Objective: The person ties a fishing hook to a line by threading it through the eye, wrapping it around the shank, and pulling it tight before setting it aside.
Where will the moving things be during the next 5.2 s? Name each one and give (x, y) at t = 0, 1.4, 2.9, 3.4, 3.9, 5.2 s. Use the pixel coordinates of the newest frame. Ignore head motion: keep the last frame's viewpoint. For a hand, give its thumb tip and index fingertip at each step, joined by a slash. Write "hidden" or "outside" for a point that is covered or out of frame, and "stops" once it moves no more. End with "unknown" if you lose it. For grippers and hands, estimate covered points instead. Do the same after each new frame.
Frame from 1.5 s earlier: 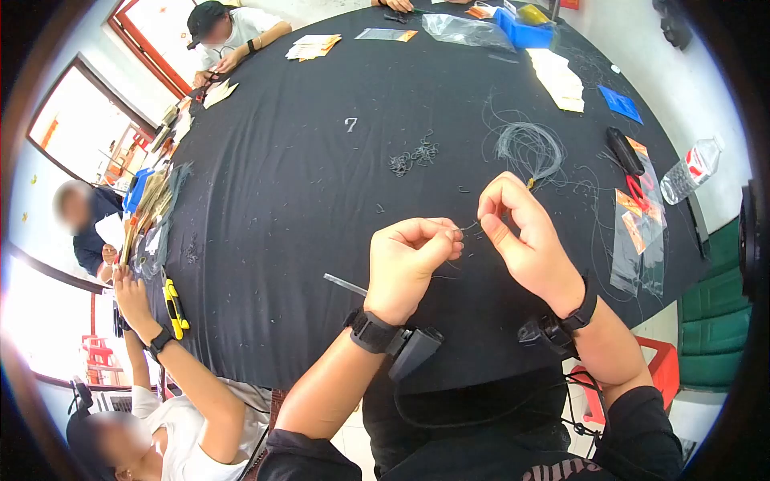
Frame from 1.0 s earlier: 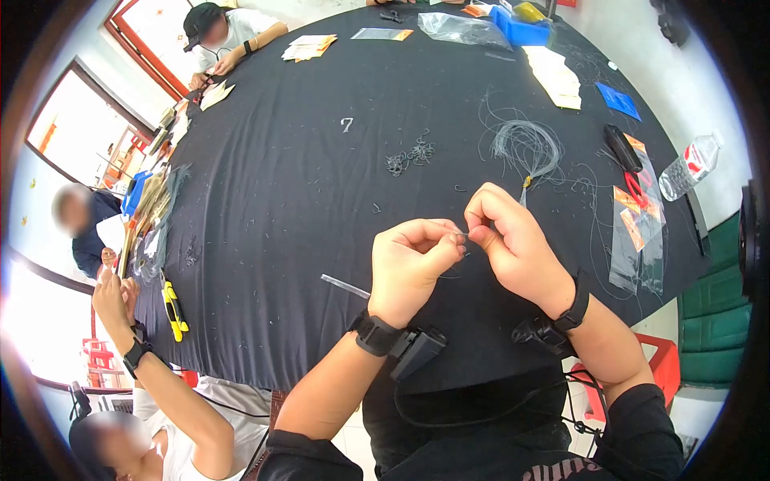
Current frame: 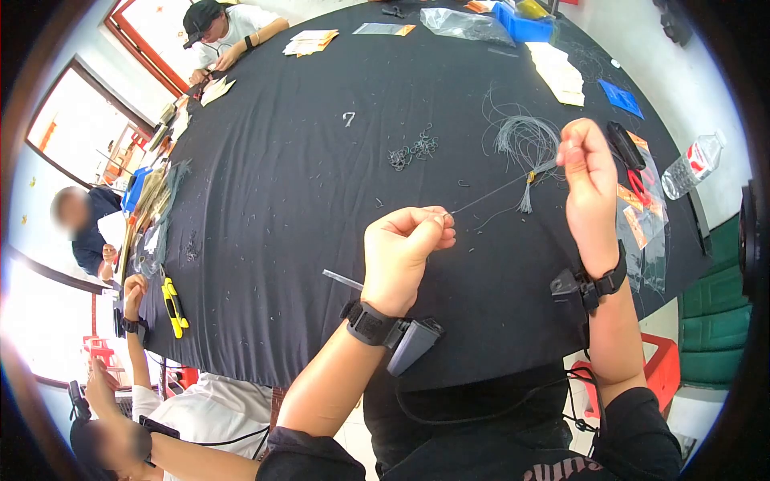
small dark fishing hook: (446, 215) (439, 213) (469, 240) (471, 227) (473, 232) (467, 246)
thin gray fishing line strand: (502, 188) (528, 179) (474, 243) (476, 231) (475, 236) (468, 249)
left hand: (438, 216)/(444, 220) (429, 218)/(436, 219) (449, 246)/(452, 244) (447, 231)/(452, 223) (463, 236)/(462, 232) (460, 234)/(456, 238)
right hand: (566, 139)/(566, 148) (640, 135)/(635, 130) (487, 235)/(478, 239) (488, 233)/(483, 232) unknown

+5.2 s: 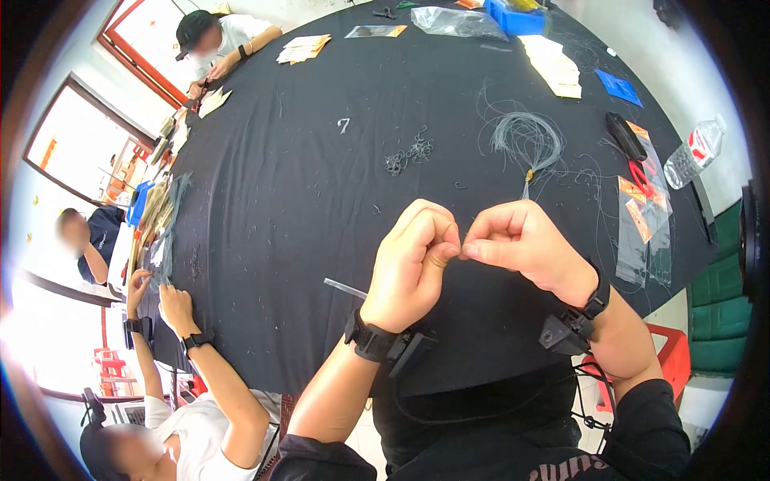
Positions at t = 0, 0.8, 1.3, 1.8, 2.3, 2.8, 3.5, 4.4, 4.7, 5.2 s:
small dark fishing hook: (462, 251) (467, 259) (465, 247) (459, 222) (463, 222) (445, 214) (470, 233) stops
thin gray fishing line strand: (463, 255) (468, 264) (466, 254) (466, 241) (467, 240) (460, 242) (479, 266) (486, 279) stops
left hand: (455, 240)/(451, 244) (464, 248)/(454, 249) (453, 236)/(454, 234) (452, 225)/(457, 213) (455, 232)/(453, 224) (437, 222)/(436, 217) (459, 237)/(458, 236) (461, 238)/(470, 250) (457, 236)/(468, 248) (461, 242)/(471, 250)
right hand: (469, 249)/(463, 251) (477, 250)/(475, 261) (478, 244)/(471, 256) (473, 224)/(466, 233) (467, 225)/(464, 237) (478, 223)/(450, 227) (474, 228)/(483, 223) (480, 231)/(484, 220) (480, 231)/(481, 222) (482, 235)/(486, 232)

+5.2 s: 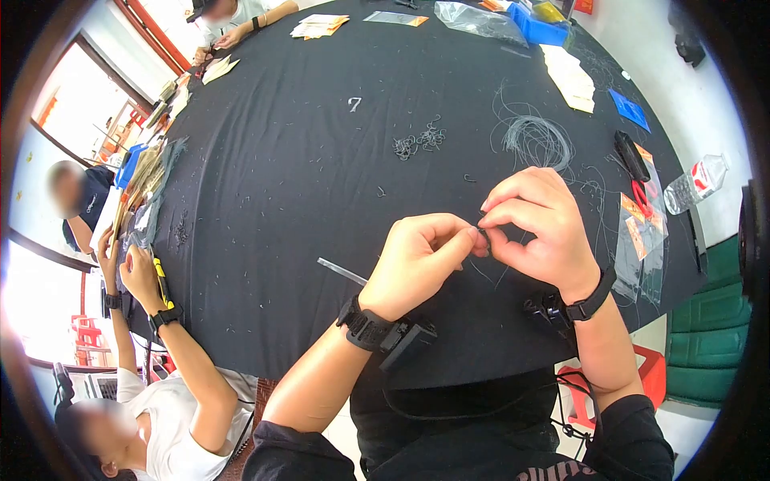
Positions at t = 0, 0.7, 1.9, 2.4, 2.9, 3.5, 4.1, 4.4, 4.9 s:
left hand: (473, 233)/(479, 244) (472, 232)/(479, 248) (480, 233)/(493, 252) (476, 234)/(487, 255) (476, 232)/(486, 253) (480, 239)/(485, 259) (477, 234)/(489, 251) (480, 238)/(494, 243) (475, 234)/(487, 237)
right hand: (495, 229)/(502, 225) (493, 229)/(505, 222) (491, 227)/(500, 226) (490, 230)/(499, 229) (489, 232)/(499, 222) (502, 238)/(497, 232) (504, 224)/(505, 220) (506, 225)/(504, 219) (493, 219)/(491, 205)

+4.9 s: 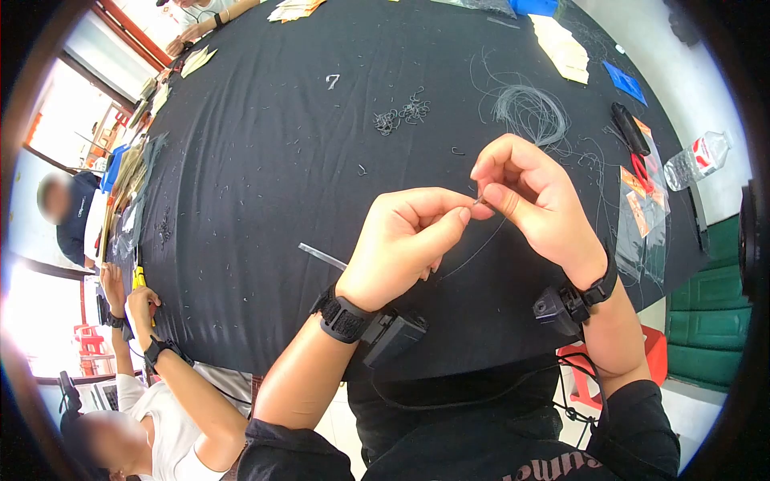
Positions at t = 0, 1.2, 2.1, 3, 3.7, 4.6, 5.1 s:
small dark fishing hook: (476, 203) (448, 174) (440, 171) (279, 140) stops
thin gray fishing line strand: (481, 247) (480, 231) (368, 213) (364, 196) stops
thin gray fishing line strand: hidden hidden hidden hidden (552, 136) (566, 132) (635, 96)
left hand: (463, 210)/(478, 213) (436, 179)/(454, 187) (274, 292)/(278, 280) (335, 370)/(312, 326) (535, 141)/(532, 138) (532, 145)/(530, 141) (524, 122)/(507, 116)
right hand: (483, 193)/(480, 177) (487, 177)/(478, 159) (456, 171)/(458, 168) (549, 125)/(544, 117) (564, 147)/(563, 141) (577, 140)/(576, 135) unknown

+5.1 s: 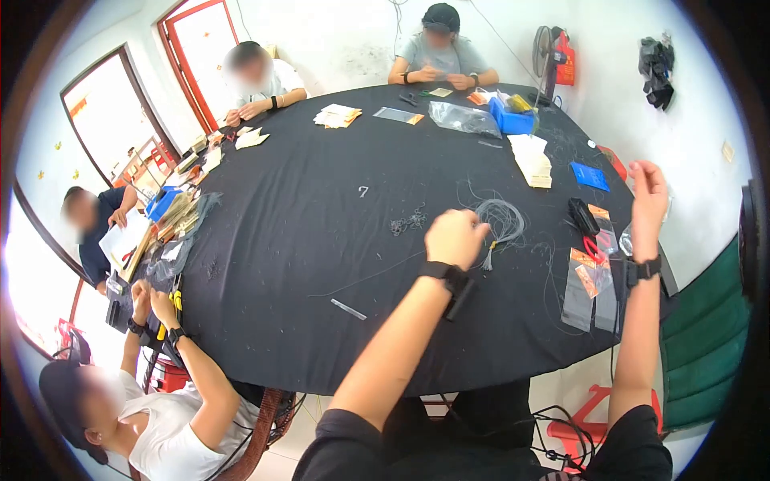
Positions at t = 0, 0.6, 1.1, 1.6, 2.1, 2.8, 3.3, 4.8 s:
thin gray fishing line strand: (377, 274) (353, 286) (296, 301) (358, 267) stops
thin gray fishing line strand: (565, 192) (641, 234) (591, 265) (465, 269) (383, 353) (380, 354) (381, 353) (398, 365)
small dark fishing hook: hidden hidden hidden hidden hidden (436, 248) (426, 249) (431, 264)
left hand: (483, 226)/(474, 223) (431, 232)/(424, 230) (348, 225)/(338, 226) (447, 252)/(466, 260) (343, 225)/(359, 218) (380, 250)/(398, 250) (344, 237)/(362, 234) (425, 267)/(432, 267)
right hand: (638, 165)/(635, 160) (656, 223)/(656, 230) (594, 266)/(597, 264) (463, 313)/(464, 277) (447, 400)/(433, 396) (439, 251)/(442, 244) (428, 250)/(435, 246) (430, 271)/(441, 260)

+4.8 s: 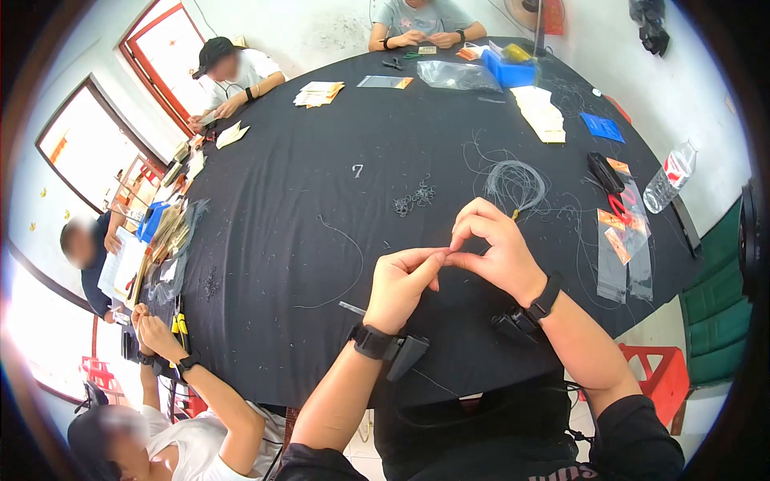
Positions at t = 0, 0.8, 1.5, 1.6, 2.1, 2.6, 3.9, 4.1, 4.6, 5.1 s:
left hand: (442, 255)/(449, 253) (427, 258)/(457, 269) (433, 254)/(455, 273) (432, 254)/(456, 274) (434, 246)/(447, 247) (438, 255)/(445, 259) stops
right hand: (449, 260)/(461, 246) (450, 263)/(457, 253) (450, 266)/(454, 258) (449, 267)/(453, 259) (455, 255)/(458, 250) (455, 256)/(460, 251) (457, 256)/(465, 253) (457, 256)/(465, 254) (458, 252)/(465, 249) (466, 249)/(468, 246)

